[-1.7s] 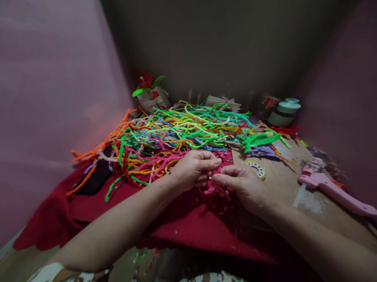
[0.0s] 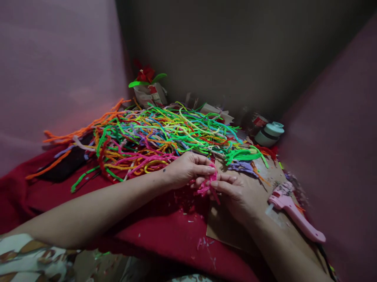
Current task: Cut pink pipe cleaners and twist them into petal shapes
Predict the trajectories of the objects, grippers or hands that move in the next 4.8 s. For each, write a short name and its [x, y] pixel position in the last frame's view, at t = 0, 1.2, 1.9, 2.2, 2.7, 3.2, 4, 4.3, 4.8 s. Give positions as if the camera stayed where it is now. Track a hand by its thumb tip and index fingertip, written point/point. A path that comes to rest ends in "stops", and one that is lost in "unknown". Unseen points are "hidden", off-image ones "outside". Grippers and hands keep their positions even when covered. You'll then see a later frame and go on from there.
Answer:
short twisted pink pipe cleaner: [211, 180] [208, 177] [207, 177] [207, 177] [207, 179] [213, 171] [216, 170] [213, 173] [212, 177]
left hand: [217, 170]/[215, 174] [212, 172]/[206, 176] [213, 170]/[207, 176] [213, 167]/[206, 176] [213, 168]/[210, 174] [208, 177]/[203, 184] [220, 182]/[212, 184] [214, 170]/[209, 177] [214, 174]/[211, 179]
right hand: [210, 183]/[210, 190] [210, 177]/[213, 187] [210, 176]/[212, 184] [209, 177]/[212, 183] [206, 179]/[211, 187] [211, 171]/[211, 175] [215, 169]/[216, 176] [215, 172]/[218, 180] [211, 181]/[215, 189]

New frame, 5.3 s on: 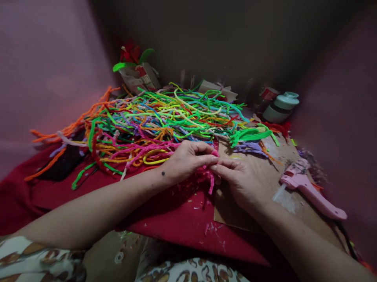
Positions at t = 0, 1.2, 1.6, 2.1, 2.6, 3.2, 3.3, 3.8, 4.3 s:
short twisted pink pipe cleaner: [211, 168] [219, 156] [218, 157] [217, 158] stops
right hand: [211, 167]/[214, 177] [220, 158]/[222, 160] [221, 152]/[220, 161] [219, 155]/[219, 165] [219, 157]/[218, 158] [217, 157]/[219, 163] [217, 157]/[218, 163] [217, 161]/[219, 163] [217, 163]/[222, 163]

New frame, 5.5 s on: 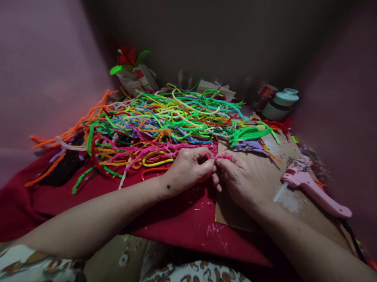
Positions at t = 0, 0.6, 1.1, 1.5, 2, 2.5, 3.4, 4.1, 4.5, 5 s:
short twisted pink pipe cleaner: [216, 157] [216, 157] [215, 155] [216, 154] [216, 154] [215, 157] [212, 167] [209, 175] [214, 155] [217, 156]
left hand: [215, 162]/[216, 169] [213, 159]/[210, 166] [212, 158]/[210, 165] [214, 159]/[211, 165] [213, 157]/[209, 164] [216, 160]/[214, 167] [219, 159]/[217, 160] [214, 160]/[213, 164] [213, 149]/[209, 153] [216, 155]/[213, 156]
right hand: [216, 160]/[215, 164] [222, 152]/[221, 159] [226, 148]/[220, 156] [223, 152]/[221, 154] [224, 153]/[223, 141] [216, 156]/[214, 165] [211, 166]/[215, 175] [209, 172]/[216, 185] [217, 157]/[220, 169] [221, 154]/[221, 158]

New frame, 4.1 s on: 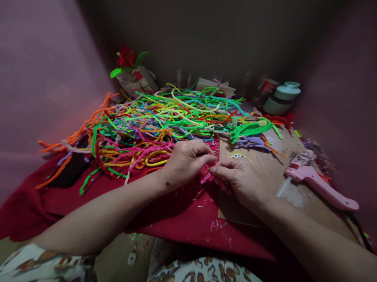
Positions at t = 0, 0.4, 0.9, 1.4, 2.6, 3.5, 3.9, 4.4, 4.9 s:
short twisted pink pipe cleaner: [211, 172] [215, 152] [217, 152] [218, 154] [219, 157] [218, 153] [221, 149] [249, 150] [250, 145]
left hand: [216, 156]/[215, 160] [214, 145]/[210, 150] [217, 151]/[214, 153] [215, 157]/[218, 159] [209, 139]/[211, 144] [222, 163]/[219, 173] [217, 154]/[210, 160] [246, 152]/[240, 156] [237, 136]/[238, 130]
right hand: [212, 168]/[218, 181] [219, 153]/[222, 165] [222, 150]/[223, 154] [218, 154]/[222, 166] [224, 154]/[230, 164] [222, 153]/[219, 158] [229, 147]/[223, 159] [207, 182]/[217, 193] [207, 178]/[215, 187]

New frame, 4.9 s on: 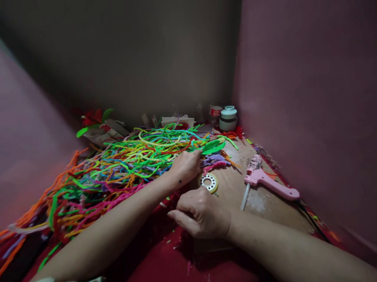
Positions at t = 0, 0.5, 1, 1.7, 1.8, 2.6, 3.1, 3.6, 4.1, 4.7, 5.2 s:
long pink pipe cleaner: hidden hidden [160, 190] [160, 190] [160, 190] [165, 189] [134, 167] [175, 180] [193, 181] [190, 189] [193, 191]
left hand: [201, 161]/[202, 154] [202, 171]/[196, 177] [172, 218]/[173, 227] [180, 233]/[177, 238] [179, 233]/[177, 238] [133, 204]/[135, 207] [105, 176]/[110, 173] [123, 197]/[130, 198] [158, 215]/[162, 222] [150, 221]/[151, 232] [148, 227]/[157, 215]
right hand: [170, 217]/[184, 223] [172, 215]/[186, 224] [173, 219]/[186, 227] [178, 211]/[187, 225] [177, 213]/[185, 226] [176, 220]/[176, 230] [178, 217]/[177, 225] [172, 201]/[166, 195] [195, 154]/[188, 170] [197, 149]/[208, 171] [195, 151]/[207, 172]

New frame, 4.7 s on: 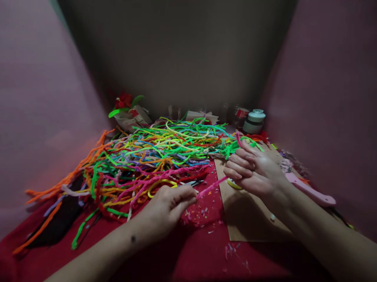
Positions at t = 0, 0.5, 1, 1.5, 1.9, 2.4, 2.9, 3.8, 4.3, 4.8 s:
long pink pipe cleaner: [225, 178] [227, 180] [222, 167] [216, 178] [217, 177] [218, 173] [221, 168] [199, 185] [204, 181] [208, 172]
left hand: [194, 199]/[192, 210] [192, 204]/[197, 195] [190, 200]/[195, 195] [206, 191]/[206, 200] [202, 209]/[206, 208] [190, 196]/[193, 202] [172, 201]/[173, 207] [196, 178]/[197, 183] [183, 184]/[185, 186] [164, 195]/[166, 195]
right hand: [239, 141]/[254, 161] [237, 142]/[253, 162] [215, 172]/[213, 173] [213, 174]/[208, 178] [214, 168]/[219, 176] [217, 166]/[214, 165] [224, 160]/[224, 159] [213, 189]/[203, 181] [210, 191]/[209, 191] [216, 183]/[217, 182]

